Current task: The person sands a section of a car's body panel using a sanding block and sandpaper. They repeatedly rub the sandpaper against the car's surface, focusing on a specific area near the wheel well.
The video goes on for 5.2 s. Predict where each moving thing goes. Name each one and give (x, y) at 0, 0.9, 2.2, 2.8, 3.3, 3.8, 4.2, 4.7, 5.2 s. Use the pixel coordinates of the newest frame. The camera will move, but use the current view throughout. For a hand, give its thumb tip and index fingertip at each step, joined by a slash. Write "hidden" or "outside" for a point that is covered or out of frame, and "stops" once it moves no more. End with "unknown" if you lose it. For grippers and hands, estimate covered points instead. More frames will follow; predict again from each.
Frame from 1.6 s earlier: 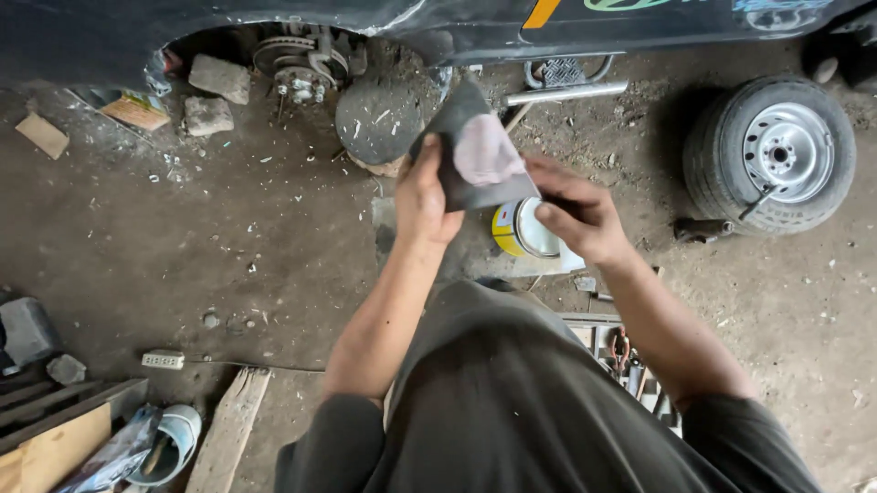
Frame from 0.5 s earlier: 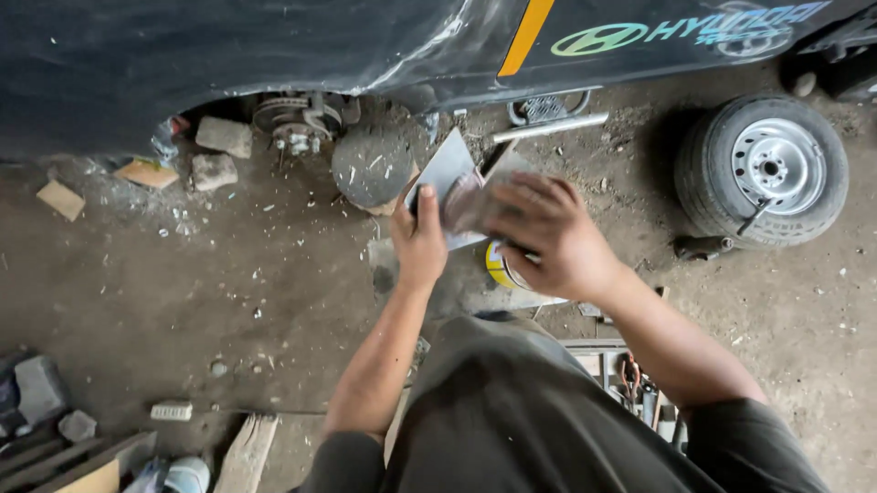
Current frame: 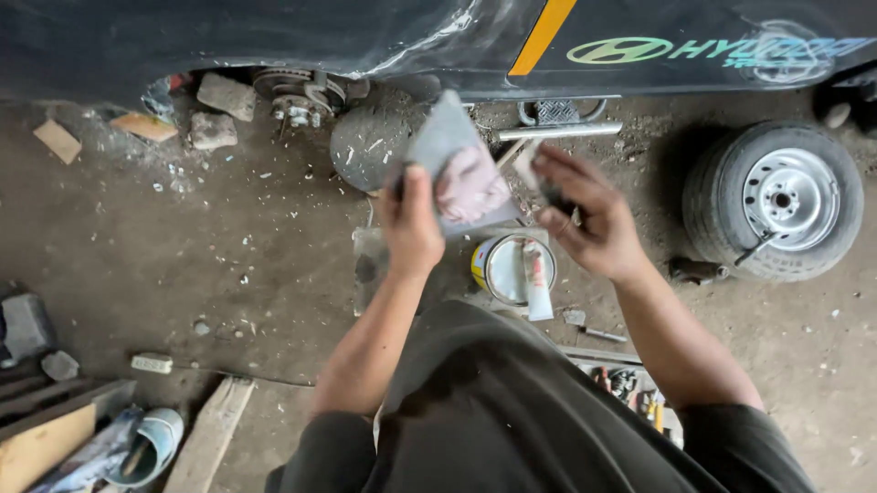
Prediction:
metal spreader loaded with pink filler: (456, 170) (477, 162) (487, 169) (500, 150) (496, 176) (502, 154) (504, 140) (469, 154) (492, 173)
bare metal spreader: (541, 175) (535, 197) (533, 195) (525, 189) (529, 227) (519, 248) (522, 244) (554, 209) (581, 176)
left hand: (421, 174)/(433, 171) (432, 140)/(448, 132) (448, 154)/(465, 147) (475, 175)/(479, 143) (459, 156)/(475, 151) (474, 142)/(484, 145) (470, 136)/(487, 141) (438, 164)/(444, 145) (481, 197)/(475, 182)
right hand: (538, 213)/(536, 168) (539, 230)/(529, 193) (541, 232)/(533, 197) (510, 250)/(493, 222) (563, 229)/(554, 196) (565, 218)/(518, 202) (573, 219)/(517, 203) (605, 203)/(557, 177) (588, 195)/(607, 158)

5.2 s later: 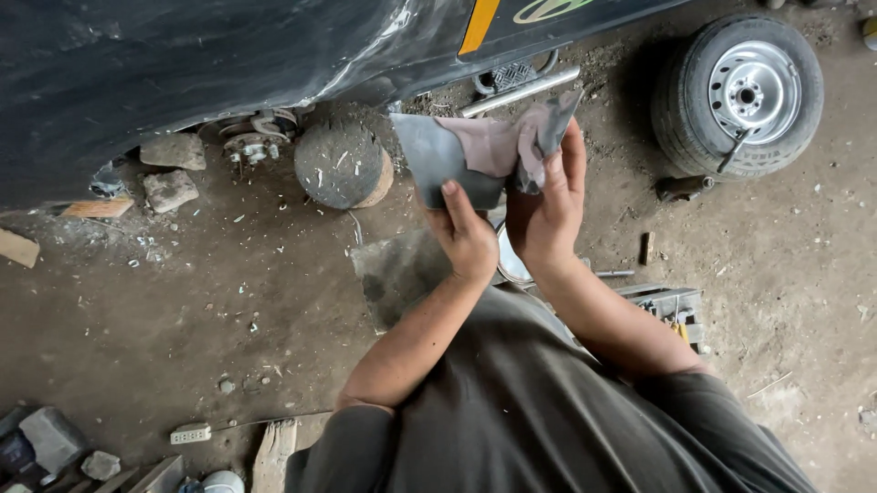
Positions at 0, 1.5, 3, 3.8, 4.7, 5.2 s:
metal spreader loaded with pink filler: (452, 157) (481, 172) (456, 160) (447, 151) (463, 159) (397, 176)
bare metal spreader: (543, 141) (554, 163) (525, 175) (588, 148) (503, 214) (470, 150)
left hand: (448, 185)/(439, 171) (462, 196)/(464, 190) (428, 159)/(430, 143) (408, 147)/(409, 134) (417, 146)/(428, 138) (359, 171)/(362, 157)
right hand: (554, 160)/(564, 116) (516, 225)/(535, 186) (512, 224)/(505, 210) (600, 203)/(608, 154) (531, 160)/(472, 159) (514, 143)/(456, 129)

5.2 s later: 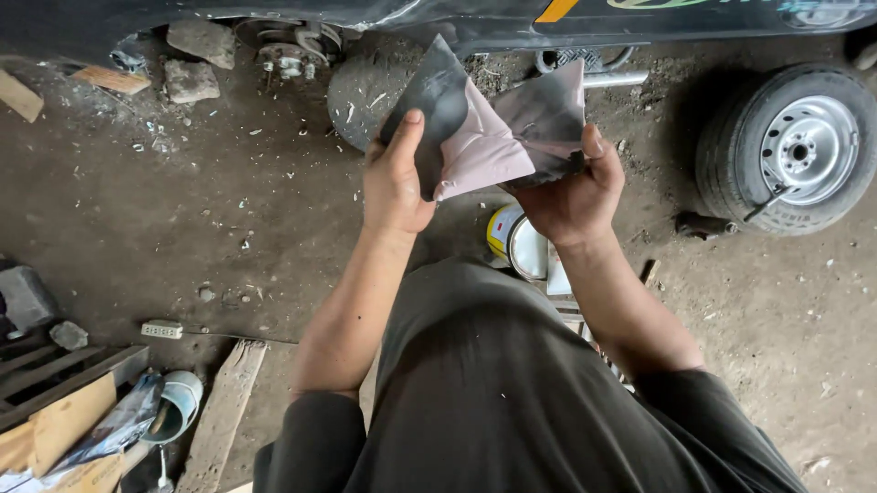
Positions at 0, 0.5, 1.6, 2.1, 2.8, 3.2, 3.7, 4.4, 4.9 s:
metal spreader loaded with pink filler: (452, 130) (461, 146) (450, 146) (476, 135) (446, 76) (481, 138) (469, 133) (512, 143) (511, 153)
bare metal spreader: (544, 123) (522, 128) (517, 165) (565, 115) (543, 130) (536, 148) (551, 181) (595, 141) (608, 129)
left hand: (415, 115)/(420, 100) (425, 130)/(428, 112) (413, 136)/(421, 119) (448, 146)/(456, 142) (435, 105)/(421, 80) (451, 123)/(462, 105) (427, 122)/(437, 102) (470, 124)/(485, 121) (470, 138)/(484, 129)
right hand: (597, 129)/(535, 96) (561, 178)/(525, 106) (531, 215)/(507, 166) (558, 174)/(558, 114) (552, 203)/(539, 169) (565, 205)/(546, 162) (552, 211)/(536, 184) (627, 202)/(596, 134) (651, 183)/(634, 103)

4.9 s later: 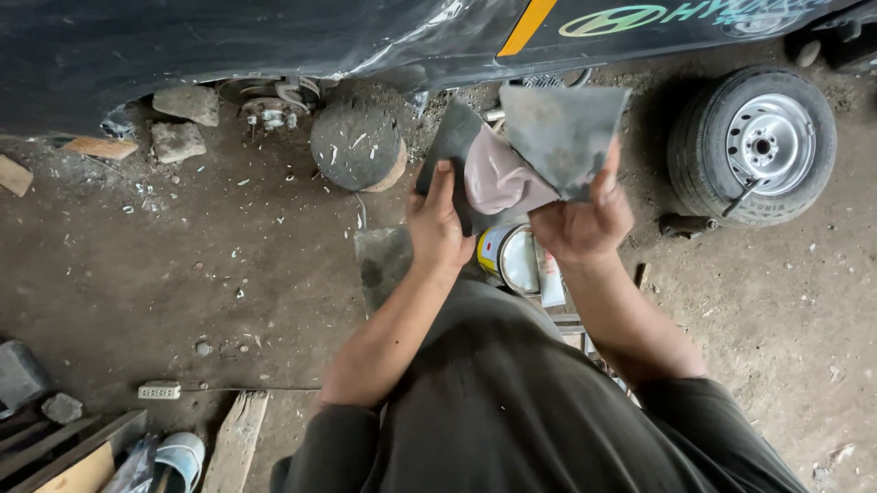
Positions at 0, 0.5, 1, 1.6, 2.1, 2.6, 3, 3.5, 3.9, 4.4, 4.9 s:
metal spreader loaded with pink filler: (484, 171) (474, 147) (492, 166) (442, 129) (467, 162) (462, 168) (441, 181) (481, 220) (359, 283) (329, 359) (321, 350)
bare metal spreader: (565, 137) (538, 168) (537, 133) (505, 184) (532, 169) (582, 132) (595, 132) (505, 154) (343, 222) (309, 309) (300, 303)
low wooden bench: (452, 267) (452, 267) (452, 267) (452, 267) (452, 267) (452, 267) (452, 267) (452, 267) (452, 267) (410, 294) (438, 301)
yellow can of body filler: (514, 257) (514, 257) (514, 257) (514, 257) (514, 257) (514, 257) (514, 257) (514, 257) (514, 257) (514, 257) (534, 331)
left hand: (444, 162)/(456, 153) (423, 142)/(435, 138) (448, 158)/(460, 148) (394, 131)/(413, 114) (429, 156)/(442, 141) (422, 161)/(433, 146) (400, 165)/(415, 157) (451, 195)/(457, 190) (322, 286)/(327, 275) (291, 364)/(300, 351) (283, 354)/(295, 339)
right hand: (610, 180)/(584, 113) (577, 209)/(534, 162) (618, 195)/(551, 119) (545, 212)/(522, 172) (570, 209)/(555, 163) (646, 147)/(588, 111) (661, 139)/(600, 110) (558, 148)/(516, 135) (435, 216)/(436, 230) (427, 269)/(448, 278) (441, 278)/(448, 279)

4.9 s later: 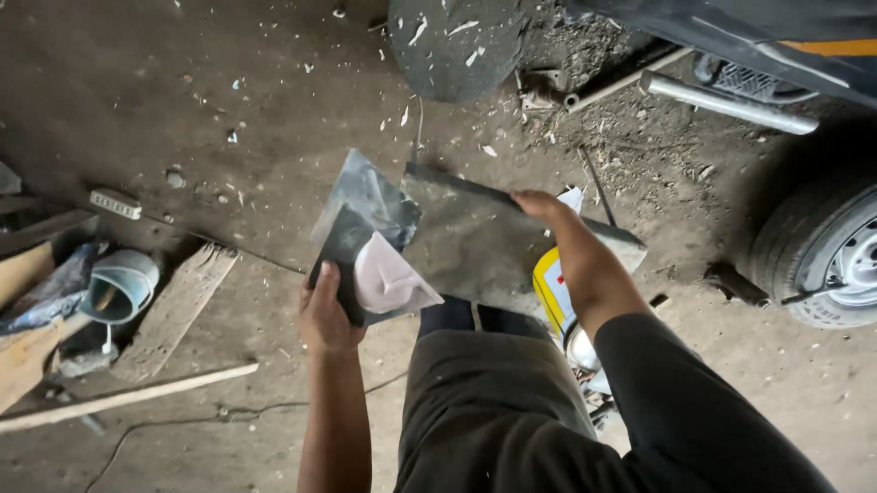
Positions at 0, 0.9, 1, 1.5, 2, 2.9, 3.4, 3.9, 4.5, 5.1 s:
metal spreader loaded with pink filler: (370, 271) (360, 283) (355, 275) (410, 237) (491, 287) (812, 349) hidden hidden hidden hidden
bare metal spreader: (367, 201) (353, 212) (344, 203) (405, 140) (552, 235) outside hidden hidden hidden hidden
low wooden bench: (507, 246) (517, 217) (506, 206) (532, 218) (532, 218) hidden hidden hidden hidden hidden
yellow can of body filler: (567, 301) (622, 253) (609, 238) (623, 229) (623, 229) (623, 229) (623, 229) hidden hidden hidden
left hand: (328, 257)/(345, 242) (310, 274)/(330, 251) (310, 273)/(326, 249) (358, 205)/(372, 177) (454, 266)/(475, 239) outside unknown
right hand: (509, 191)/(514, 191) (514, 153)/(523, 152) (497, 129)/(502, 131) (505, 260)/(506, 241) unknown

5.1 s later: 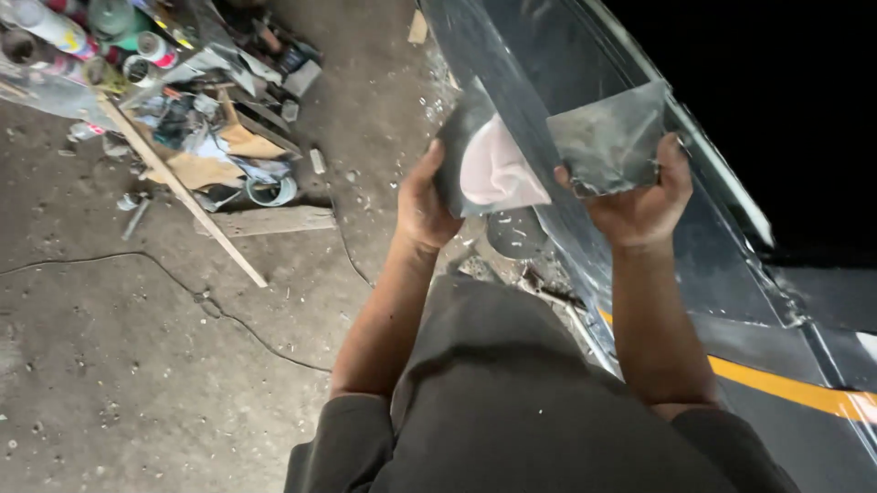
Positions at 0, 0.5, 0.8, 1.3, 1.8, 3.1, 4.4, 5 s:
metal spreader loaded with pink filler: (486, 162) (498, 149) (494, 138) (497, 160) (475, 184) (660, 184) (674, 279) (669, 290)
bare metal spreader: (610, 140) (551, 139) (524, 158) (529, 178) (530, 206) (739, 260) outside outside
left hand: (440, 146)/(476, 137) (469, 152)/(478, 143) (474, 159)/(479, 130) (466, 138)/(469, 127) (433, 164)/(450, 157) (621, 185)/(625, 180) (672, 239)/(688, 251) (675, 254)/(686, 265)
right hand: (679, 145)/(628, 113) (531, 178)/(545, 137) (501, 208)/(497, 185) (520, 225)/(522, 195) (528, 230)/(521, 197) (672, 280)/(714, 252) outside outside

